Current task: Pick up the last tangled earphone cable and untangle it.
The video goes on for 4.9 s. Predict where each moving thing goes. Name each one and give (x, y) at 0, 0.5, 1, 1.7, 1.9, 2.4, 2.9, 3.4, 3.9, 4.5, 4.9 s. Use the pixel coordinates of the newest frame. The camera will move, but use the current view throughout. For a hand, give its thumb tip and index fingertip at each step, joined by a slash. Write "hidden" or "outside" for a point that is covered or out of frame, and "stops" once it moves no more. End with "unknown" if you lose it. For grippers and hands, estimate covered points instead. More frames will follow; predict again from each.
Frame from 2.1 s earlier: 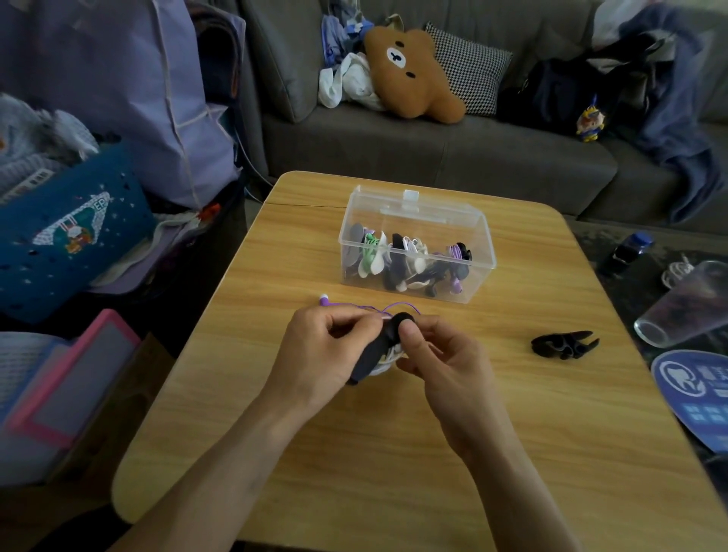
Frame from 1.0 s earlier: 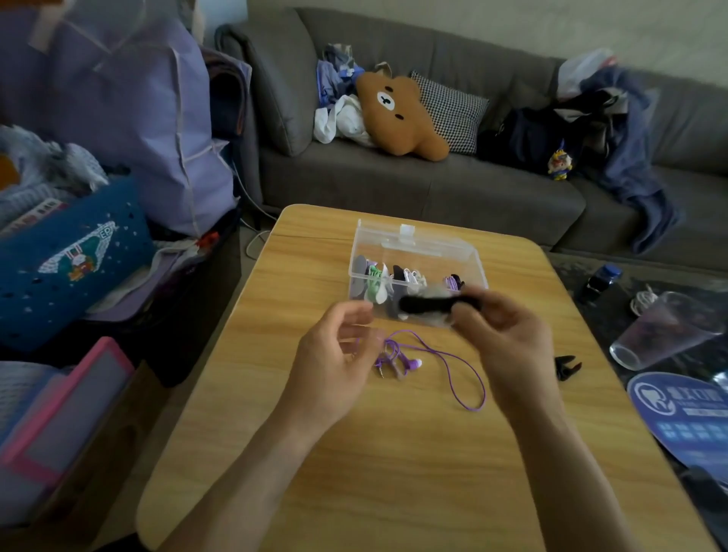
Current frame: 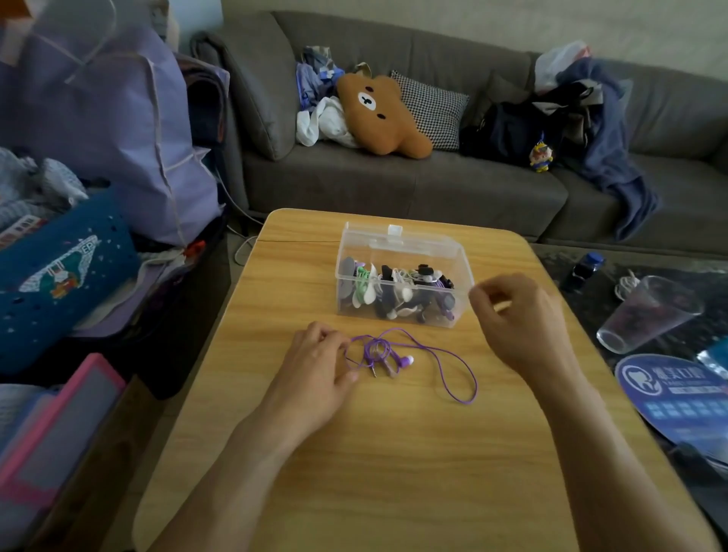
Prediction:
purple earphones: (389, 355) (389, 355) (381, 385) (362, 359) (361, 369) (368, 364) (425, 410) (386, 378) (423, 322) (433, 325) (416, 353)
black cable winder: (511, 358) (500, 358) (493, 364) stops
left hand: (358, 369)/(351, 340) (385, 373)/(377, 334) (369, 381)/(374, 381) (303, 333)/(300, 334) (279, 319)/(279, 319) (306, 321)/(300, 300) (426, 405)/(420, 330) (294, 298)/(301, 322) (269, 298)/(263, 320) (248, 327)/(249, 343) (302, 378)/(286, 391)
right hand: (478, 287)/(476, 287) (486, 369)/(495, 343) (390, 399)/(385, 372) (454, 383)/(438, 376) (490, 369)/(492, 361) (472, 348)/(468, 355) (423, 365)/(412, 364) (528, 317)/(510, 321) (566, 318)/(565, 330) (560, 338)/(561, 342) (546, 338)/(553, 309)

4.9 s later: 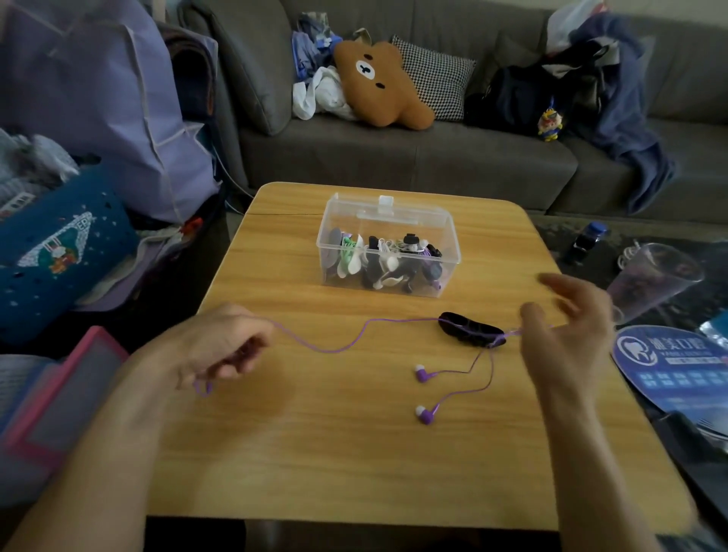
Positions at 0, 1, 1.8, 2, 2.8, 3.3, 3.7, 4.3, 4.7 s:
purple earphones: (398, 321) (407, 333) (433, 315) (427, 342) (374, 333) (394, 327) (363, 342) (363, 326) (348, 311)
left hand: (279, 342)/(262, 354) (343, 327)/(347, 358) (346, 321)/(357, 339) (346, 307)/(360, 307) (343, 345)/(363, 361) (324, 281)/(342, 272) (354, 332)/(370, 349) (363, 337)/(379, 341) (348, 325)/(364, 306)
right hand: (526, 302)/(534, 273) (471, 291)/(474, 280) (374, 332)/(375, 346) (345, 352)/(335, 351) (376, 334)/(379, 340) (336, 362)/(322, 353) (338, 374)/(344, 378) (378, 334)/(373, 347) (318, 379)/(321, 395)

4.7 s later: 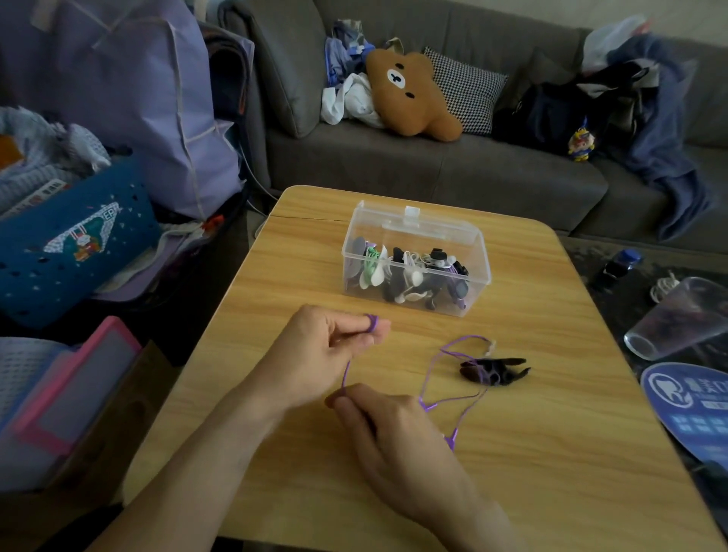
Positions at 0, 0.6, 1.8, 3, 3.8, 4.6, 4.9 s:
purple earphones: (372, 327) (386, 349) (370, 347) (366, 358) (380, 342) (343, 296) (380, 327)
left hand: (370, 341)/(389, 323) (373, 354)/(385, 368) (372, 336)/(349, 339) (377, 316)/(345, 369) (384, 342)/(391, 350) (357, 298)/(352, 306) (401, 326)/(383, 344)
right hand: (337, 398)/(338, 414) (410, 354)/(402, 374) (373, 365)/(360, 404) (394, 360)/(383, 384) (403, 367)/(401, 380) (458, 340)/(449, 396) (403, 385)/(407, 351)

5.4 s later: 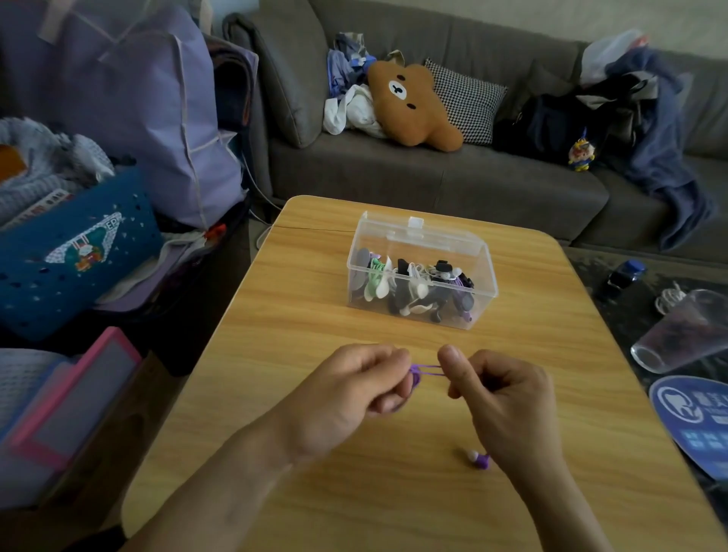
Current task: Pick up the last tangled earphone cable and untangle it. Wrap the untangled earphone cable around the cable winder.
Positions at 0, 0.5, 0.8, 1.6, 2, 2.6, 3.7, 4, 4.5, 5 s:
purple earphones: (415, 373) (364, 306) (380, 320) (377, 362) (371, 384) (380, 381) (544, 358) (535, 361) (459, 383) (456, 367)
black cable winder: (516, 385) (516, 385) (516, 385) (516, 385) (516, 385) (516, 385) (542, 396) (533, 402) (422, 391) (401, 370)
left hand: (413, 354)/(403, 398) (328, 293)/(382, 285) (397, 334)/(405, 327) (381, 318)/(362, 378) (374, 357)/(350, 380) (384, 339)/(381, 375) (488, 369)/(500, 364) (507, 409)/(501, 383) (383, 377)/(395, 368) (402, 359)/(399, 362)
right hand: (450, 349)/(455, 400) (407, 382)/(404, 403) (418, 380)/(406, 381) (389, 382)/(375, 358) (357, 399)/(364, 391) (375, 395)/(370, 382) (564, 332)/(540, 366) (549, 332)/(539, 376) (458, 355)/(465, 382) (468, 341)/(456, 384)

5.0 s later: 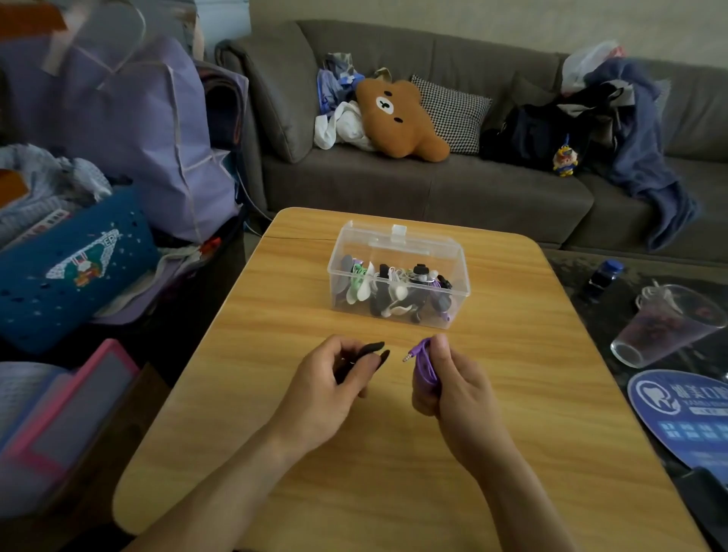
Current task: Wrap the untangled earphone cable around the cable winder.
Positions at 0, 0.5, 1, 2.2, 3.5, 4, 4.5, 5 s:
purple earphones: (424, 362) (392, 391) (396, 381) (371, 380) (375, 361) (378, 357) (384, 367) (389, 375)
black cable winder: (359, 360) (369, 380) (371, 380) (367, 379) (372, 345) (373, 347) (383, 365) (389, 373)
left hand: (376, 356)/(373, 359) (386, 389)/(376, 387) (393, 387)/(381, 380) (403, 378)/(381, 357) (371, 357)/(383, 332) (378, 359)/(387, 342) (380, 358)/(386, 362) (387, 367)/(388, 374)
right hand: (435, 337)/(425, 377) (393, 349)/(378, 401) (411, 345)/(392, 398) (384, 384)/(370, 397) (387, 365)/(386, 356) (387, 359)/(382, 357) (387, 375)/(385, 362) (399, 366)/(388, 350)

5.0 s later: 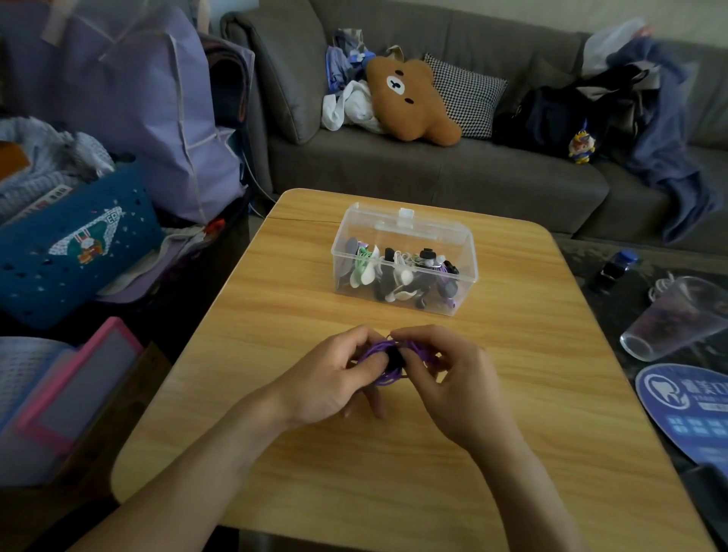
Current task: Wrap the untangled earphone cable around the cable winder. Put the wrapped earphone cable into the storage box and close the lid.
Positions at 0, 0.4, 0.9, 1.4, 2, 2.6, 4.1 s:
purple earphones: (392, 360) (360, 338) (371, 338) (377, 302) (407, 251) (363, 267) (363, 267)
black cable winder: (392, 357) (376, 326) (363, 321) (370, 298) (404, 245) (369, 261) (369, 261)
left hand: (390, 351)/(391, 358) (370, 303)/(361, 307) (346, 297)/(371, 313) (367, 287)/(367, 269) (358, 269)/(355, 267) (339, 259)/(341, 243) (344, 250)/(340, 219)
right hand: (403, 351)/(392, 333) (392, 345)/(380, 329) (366, 361)/(371, 353) (372, 338)/(384, 320) (420, 250)/(418, 240) (451, 204)/(461, 204) (392, 292)/(401, 238)

